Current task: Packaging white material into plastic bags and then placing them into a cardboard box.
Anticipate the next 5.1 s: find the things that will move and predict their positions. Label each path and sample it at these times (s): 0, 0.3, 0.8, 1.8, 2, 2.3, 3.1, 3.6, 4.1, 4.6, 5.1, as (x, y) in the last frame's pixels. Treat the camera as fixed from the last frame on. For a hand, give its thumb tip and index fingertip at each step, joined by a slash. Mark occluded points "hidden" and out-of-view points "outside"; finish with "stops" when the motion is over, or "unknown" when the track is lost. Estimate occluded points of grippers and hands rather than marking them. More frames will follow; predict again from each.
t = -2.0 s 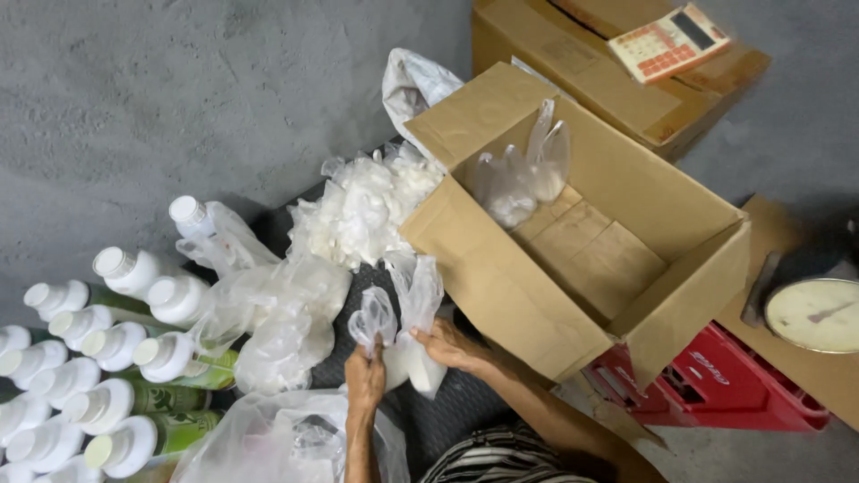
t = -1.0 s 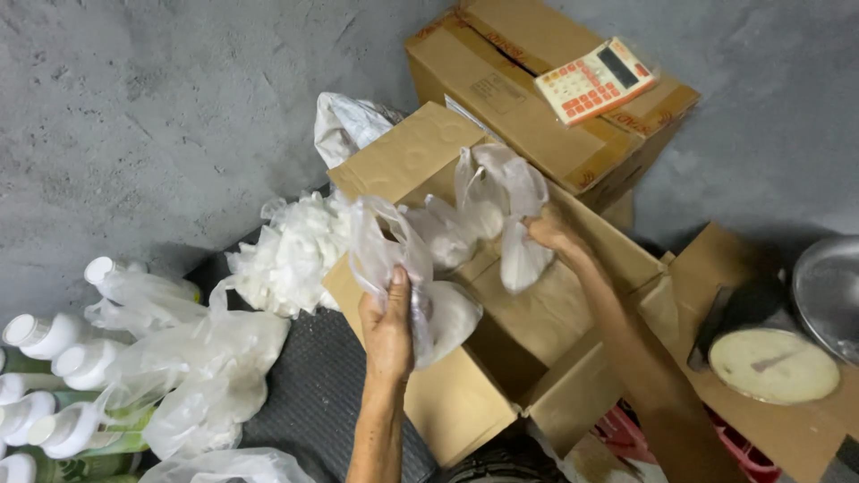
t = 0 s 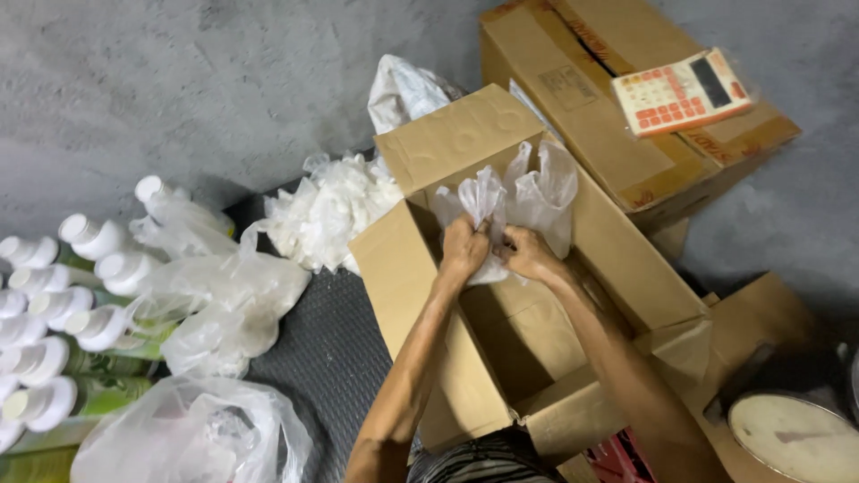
clear bag of white powder: (487, 235) (463, 237) stops
clear bag of white powder: (244, 331) (244, 331) (244, 331) (220, 337) (273, 359) (292, 357) (258, 335) (246, 349) (304, 349) (307, 330) (455, 262)
left hand: (486, 220)/(480, 228) (442, 224)/(420, 197) (356, 290)/(345, 274) (239, 332)/(240, 329) (295, 342)/(302, 344) (275, 375)/(221, 335) (226, 354)/(237, 329) (254, 326)/(258, 315) (313, 348)/(312, 335) (324, 355)/(317, 330) (397, 291)/(374, 252)
right hand: (497, 253)/(496, 244) (489, 252)/(494, 209) (364, 295)/(350, 258) (284, 377)/(279, 319) (311, 352)/(315, 334) (330, 327)/(324, 324) (297, 292)/(276, 286) (237, 334)/(223, 300) (359, 335)/(357, 326) (351, 313)/(361, 295) (438, 286)/(448, 263)

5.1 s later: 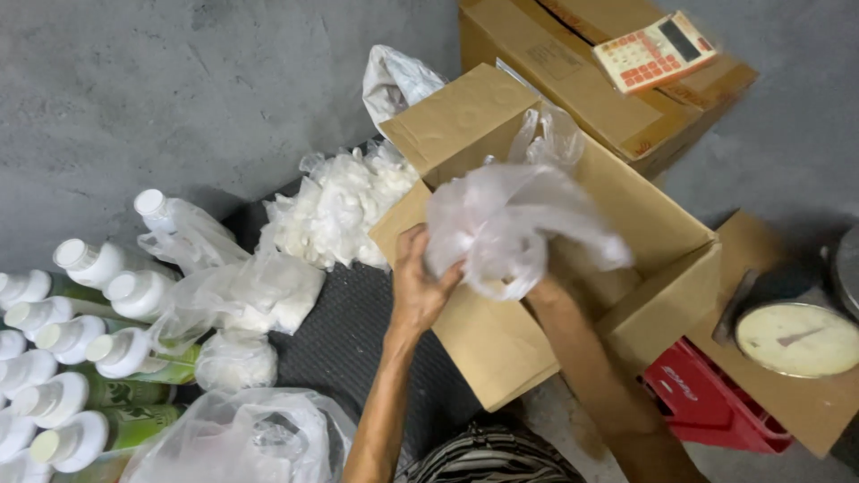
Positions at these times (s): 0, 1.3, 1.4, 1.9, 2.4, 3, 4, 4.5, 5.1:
clear bag of white powder: (507, 235) (526, 265) (526, 264) (514, 260) (503, 256) stops
clear bag of white powder: (236, 364) (236, 364) (236, 364) (236, 364) (236, 364) (271, 347) (335, 340) (325, 345) (382, 319)
left hand: (463, 267)/(436, 231) (511, 262)/(494, 235) (510, 255)/(498, 235) (387, 312)/(376, 295) (246, 386)/(208, 355) (239, 334)/(246, 331) (297, 344)/(298, 328) (286, 341)/(277, 335) (382, 337)/(371, 315)
right hand: (480, 266)/(485, 243) (497, 270)/(485, 255) (500, 259)/(497, 252) (432, 250)/(420, 235) (338, 362)/(325, 351) (308, 369)/(298, 333) (343, 314)/(338, 320) (343, 360)/(338, 300) (371, 321)/(375, 315)

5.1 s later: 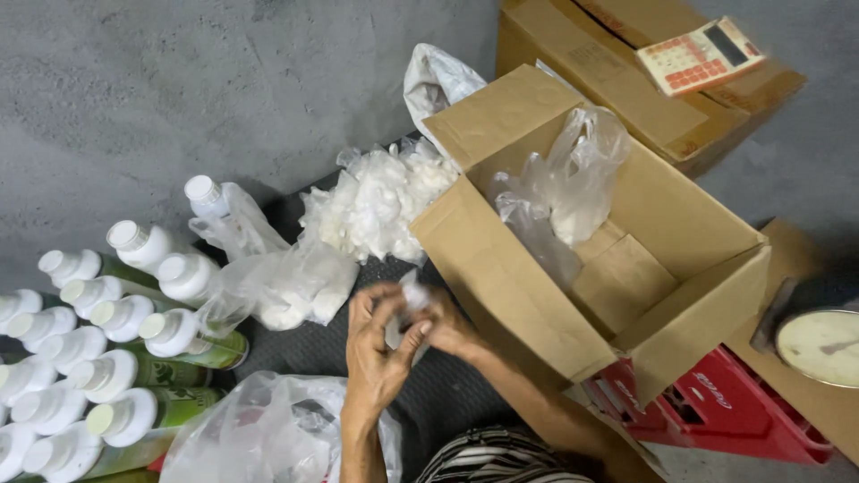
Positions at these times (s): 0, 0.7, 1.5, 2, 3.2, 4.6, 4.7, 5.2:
clear bag of white powder: (409, 311) (606, 245) (578, 240) (596, 233) stops
clear bag of white powder: (323, 284) (323, 284) (323, 284) (323, 284) (319, 299) (373, 336) (371, 336) (379, 329)
left hand: (423, 327)/(411, 304) (587, 260)/(580, 260) (555, 238)/(549, 222) (411, 299)/(391, 285) (291, 315)/(288, 317) (343, 330)/(333, 324) (333, 327)/(324, 324) (356, 347)/(341, 325)
right hand: (402, 312)/(404, 307) (637, 210)/(632, 217) (570, 218)/(559, 204) (443, 289)/(431, 274) (315, 251)/(306, 252) (373, 337)/(355, 307) (382, 345)/(363, 294) (364, 322)/(367, 318)

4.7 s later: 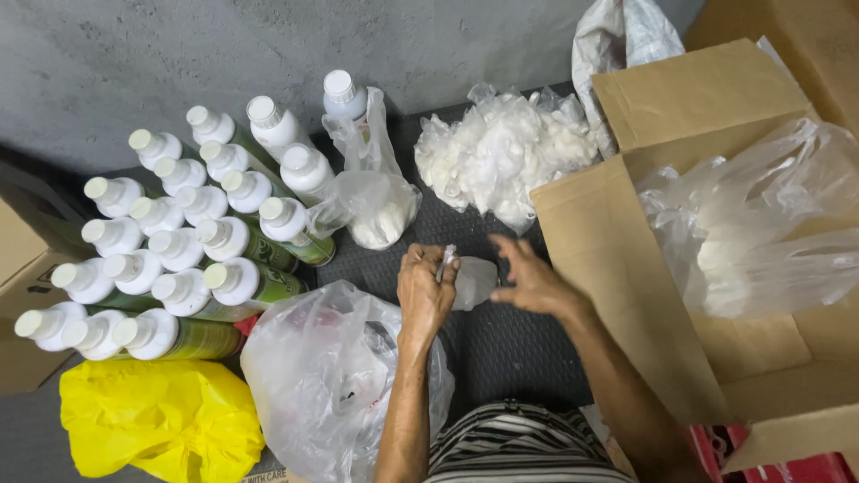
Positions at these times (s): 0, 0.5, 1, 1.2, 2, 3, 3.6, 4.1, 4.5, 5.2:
clear bag of white powder: (470, 282) (470, 276) (449, 270) (479, 258) (810, 325) (757, 322) stops
clear bag of white powder: (372, 209) (372, 209) (372, 209) (372, 209) (372, 209) (372, 209) (367, 216) (377, 241) (383, 243) (437, 258)
left hand: (457, 264)/(448, 257) (465, 291)/(457, 263) (472, 287)/(463, 258) (500, 274)/(494, 254) outside (603, 249)/(605, 225) (383, 243)/(363, 240) (433, 255)/(428, 248) (407, 261)/(398, 244) (352, 268)/(347, 213)
right hand: (491, 300)/(489, 240) (466, 265)/(468, 261) (453, 291)/(458, 274) (488, 282)/(492, 265) outside (707, 290)/(699, 275) (500, 295)/(493, 281) (438, 261)/(439, 254) (437, 247)/(436, 223) (532, 212)/(530, 197)

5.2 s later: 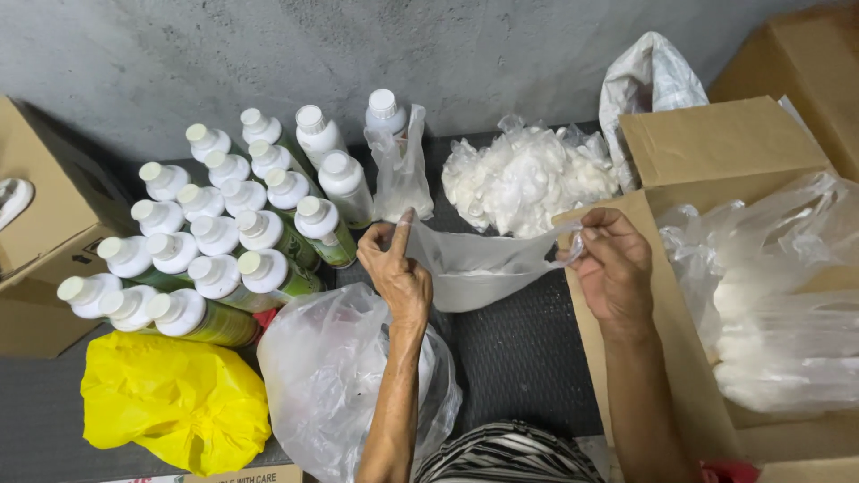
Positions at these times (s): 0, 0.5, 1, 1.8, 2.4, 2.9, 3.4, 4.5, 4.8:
clear bag of white powder: (476, 271) (493, 290) (474, 288) (468, 304) (617, 302) outside (738, 365) (728, 373) (728, 373)
left hand: (402, 266)/(408, 213) (509, 280)/(496, 269) (508, 275)/(510, 266) (476, 322)/(465, 292) (614, 314)/(610, 303) (848, 368)/(858, 357) (737, 330)/(748, 317) (593, 283)/(595, 256) (465, 238)/(435, 213)
right hand: (586, 233)/(586, 219) (504, 271)/(491, 255) (511, 305)/(518, 279) (451, 316)/(454, 297) (595, 328)/(609, 278) (853, 349)/(851, 313) (758, 327)/(750, 318) (624, 297)/(610, 263) (504, 292)/(498, 251)

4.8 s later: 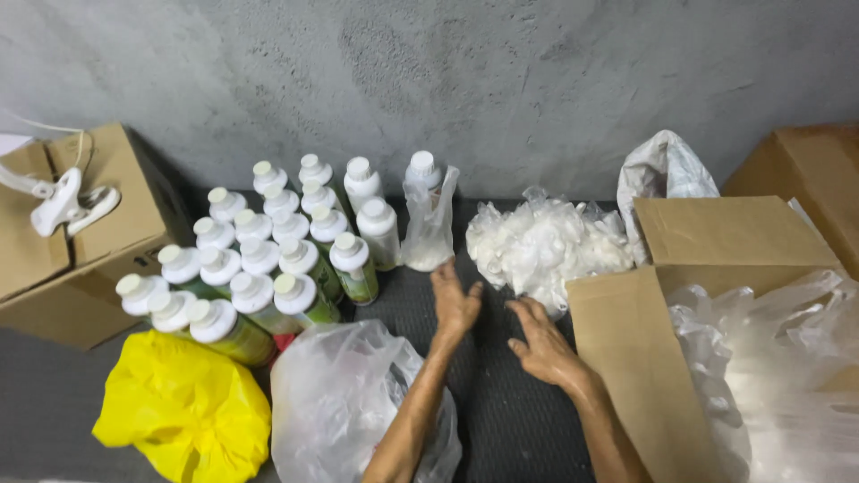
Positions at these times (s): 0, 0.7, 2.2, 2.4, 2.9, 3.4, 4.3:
clear bag of white powder: (428, 231) (429, 228) (508, 360) (508, 354) (490, 375) (553, 352) outside
left hand: (481, 284)/(456, 257) (437, 220)/(423, 212) (506, 344)/(506, 318) (518, 357)/(517, 343) (511, 375)/(515, 359) (548, 384)/(550, 366) outside
right hand: (513, 342)/(511, 302) (470, 326)/(473, 288) (533, 353)/(537, 350) (523, 360)/(525, 323) (497, 374)/(492, 363) (553, 364)/(551, 347) outside

